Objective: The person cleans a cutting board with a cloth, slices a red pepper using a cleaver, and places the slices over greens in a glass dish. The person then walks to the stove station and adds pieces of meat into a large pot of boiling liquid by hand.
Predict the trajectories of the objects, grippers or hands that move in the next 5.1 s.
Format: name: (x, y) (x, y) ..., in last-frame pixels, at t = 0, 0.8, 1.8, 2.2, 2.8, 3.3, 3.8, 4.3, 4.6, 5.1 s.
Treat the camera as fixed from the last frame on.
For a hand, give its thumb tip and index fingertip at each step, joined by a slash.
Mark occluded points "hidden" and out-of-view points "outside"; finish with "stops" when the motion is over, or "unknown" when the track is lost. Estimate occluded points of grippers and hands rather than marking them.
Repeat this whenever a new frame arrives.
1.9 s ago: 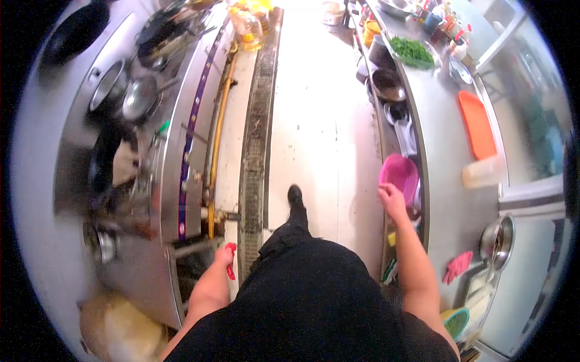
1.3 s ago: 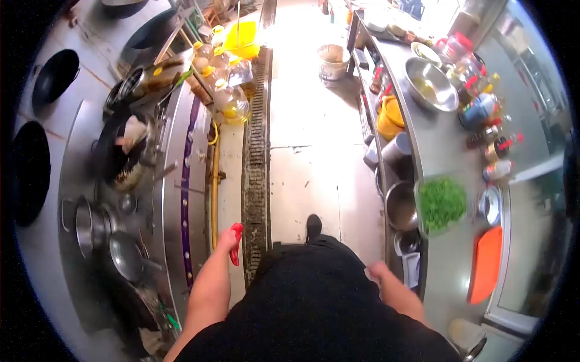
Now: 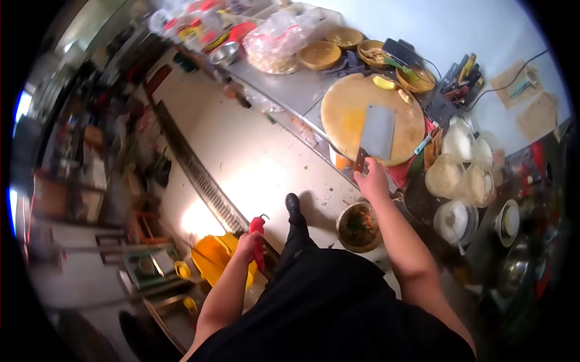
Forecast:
red pepper: (257, 241) (366, 132) (371, 133) (371, 136) (350, 107) (345, 75) (350, 72) stops
red pepper stem end: hidden hidden hidden hidden (382, 110) (382, 110) (382, 110) (372, 226) (362, 224) (362, 224)
cleaver: (376, 135) (388, 135) (368, 101) (368, 121) (370, 122) (366, 124) (372, 146) (390, 208) (384, 200) (373, 162)
left hand: (260, 235)/(260, 237) (355, 131)/(363, 122) (359, 126)/(368, 124) (357, 129)/(364, 125) (349, 102)/(356, 90) (343, 74)/(345, 65) (375, 109)/(383, 100) (376, 184)/(394, 183) (377, 108)/(386, 97) (384, 84)/(392, 80)
right hand: (358, 175)/(368, 160) (375, 167)/(370, 172) (360, 121)/(363, 136) (362, 143)/(358, 159) (362, 144)/(356, 157) (357, 148)/(355, 159) (354, 179)/(341, 185) (357, 236)/(341, 231) (357, 229)/(343, 226) (352, 192)/(351, 197)

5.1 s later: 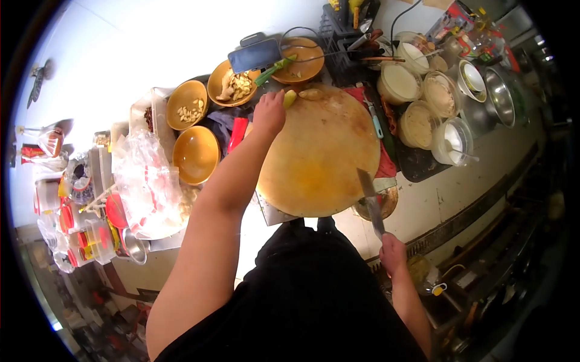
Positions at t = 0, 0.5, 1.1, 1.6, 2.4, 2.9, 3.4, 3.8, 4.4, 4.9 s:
cleaver: (371, 201) (299, 207) (329, 214) (379, 242) (391, 251) (382, 228) (344, 213) (324, 209) (333, 207) (313, 186)
peeled yellow ginger piece: (288, 99) (294, 117) (294, 117) (294, 117) (303, 116) (311, 123) (220, 78) stops
left hand: (281, 108)/(282, 94) (248, 158)/(250, 151) (246, 205)/(246, 201) (245, 209)/(244, 202) (293, 123)/(292, 111) (305, 137)/(301, 125) (226, 96)/(223, 88) (314, 99)/(324, 86) (262, 95)/(260, 91) (282, 108)/(274, 103)
right hand: (382, 237)/(380, 235) (318, 242)/(327, 229) (323, 256)/(322, 249) (365, 276)/(354, 281) (377, 282)/(369, 284) (375, 264)/(366, 271) (344, 251)/(343, 247) (328, 249)/(329, 246) (338, 244)/(333, 246) (309, 228)/(314, 224)

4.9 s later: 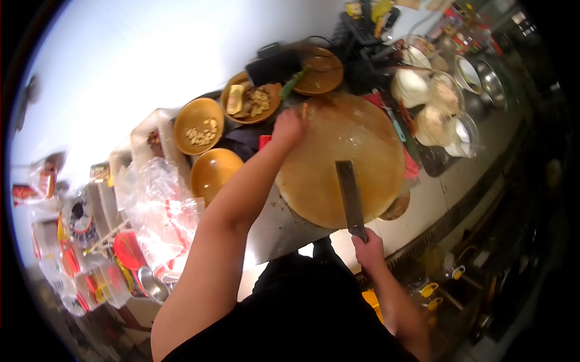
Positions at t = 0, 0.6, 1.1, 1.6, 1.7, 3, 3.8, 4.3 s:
cleaver: (350, 196) (362, 209) (343, 210) (336, 156) (364, 171) (362, 167) (314, 159) (379, 189)
round wooden cutting board: (339, 161) (344, 169) (345, 174) stops
left hand: (308, 121)/(297, 116) (311, 123)/(296, 120) (290, 145)/(288, 134) (279, 172)/(281, 151) (285, 175)/(288, 156) (280, 181)/(287, 151) (274, 155)/(276, 145) (279, 154)/(282, 145)
right hand: (353, 238)/(355, 233) (368, 248)/(366, 245) (349, 253)/(349, 247) (329, 187)/(330, 191) (354, 200)/(354, 202) (347, 188)/(348, 190) (309, 189)/(316, 190) (365, 214)/(370, 215)

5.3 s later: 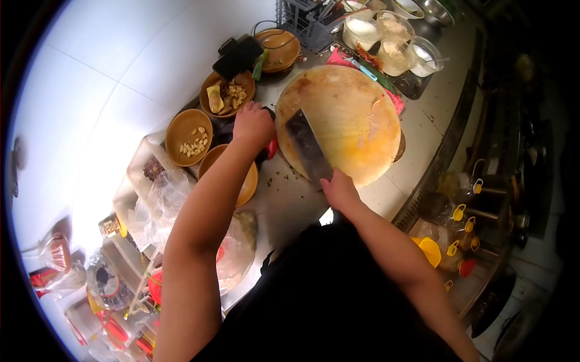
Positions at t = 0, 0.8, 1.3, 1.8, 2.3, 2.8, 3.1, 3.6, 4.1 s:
cleaver: (308, 148) (355, 150) (340, 163) (333, 171) (345, 167) (380, 133) (343, 176) (377, 157) (384, 151)
left hand: (268, 124)/(263, 118) (263, 128)/(256, 122) (266, 129)/(257, 122) (271, 130)/(262, 124) (271, 132)/(262, 126) (270, 135)/(261, 128) (278, 148)/(277, 140) (294, 169)/(286, 133) (292, 168)/(288, 132)
right hand: (324, 180)/(335, 175) (369, 181)/(375, 176) (361, 193)/(369, 190) (359, 199)/(367, 195) (371, 193)/(379, 190) (407, 154)/(411, 151) (354, 207)/(364, 183) (380, 185)/(396, 171) (386, 176)/(400, 165)

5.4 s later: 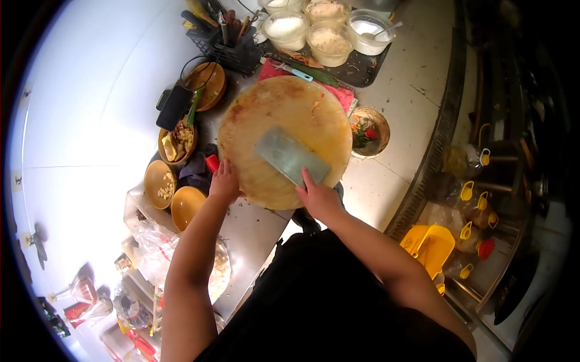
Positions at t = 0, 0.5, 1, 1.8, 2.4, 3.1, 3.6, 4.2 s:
cleaver: (292, 157) (361, 125) (319, 141) (318, 162) (340, 159) (380, 126) (396, 110) (395, 115)
dark gray cloth: (195, 172) (195, 172) (195, 172) (195, 172) (195, 172) (195, 172) (195, 172) (179, 171)
left hand: (243, 195)/(231, 163) (242, 195)/(231, 163) (242, 195)/(231, 163) (242, 195)/(231, 163) (243, 195)/(230, 162) (242, 196)/(231, 163) (231, 189)/(225, 176) (168, 172)/(164, 167)
right hand: (299, 190)/(305, 168) (362, 156)/(372, 147) (324, 181)/(331, 160) (324, 201)/(332, 181) (351, 198)/(360, 175) (387, 159)/(397, 142) (393, 144)/(395, 144) (393, 151)/(395, 151)

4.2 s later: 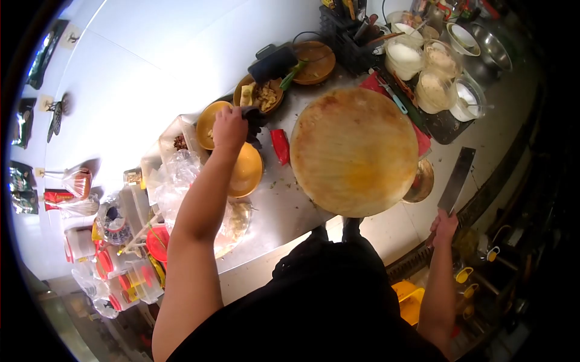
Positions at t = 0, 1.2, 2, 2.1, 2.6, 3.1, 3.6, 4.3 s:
cleaver: (457, 181) (495, 205) (485, 199) (491, 190) (515, 184) (497, 215) (491, 207) (480, 197)
dark gray cloth: (253, 124) (498, 206) (474, 185) (474, 192) (420, 176) (334, 108) (414, 133) (339, 209)
left hand: (242, 119)/(239, 113) (490, 216)/(501, 204) (471, 162)/(476, 173) (474, 171)/(471, 178) (426, 174)/(411, 172) (352, 114)/(343, 107) (423, 155)/(417, 143) (326, 213)/(331, 200)
right hand: (440, 209)/(441, 209) (493, 244)/(495, 247) (479, 240)/(479, 241) (481, 232)/(482, 232) (504, 218)/(504, 220) (487, 247)/(487, 246) (481, 241)/(481, 242) (474, 231)/(475, 227)

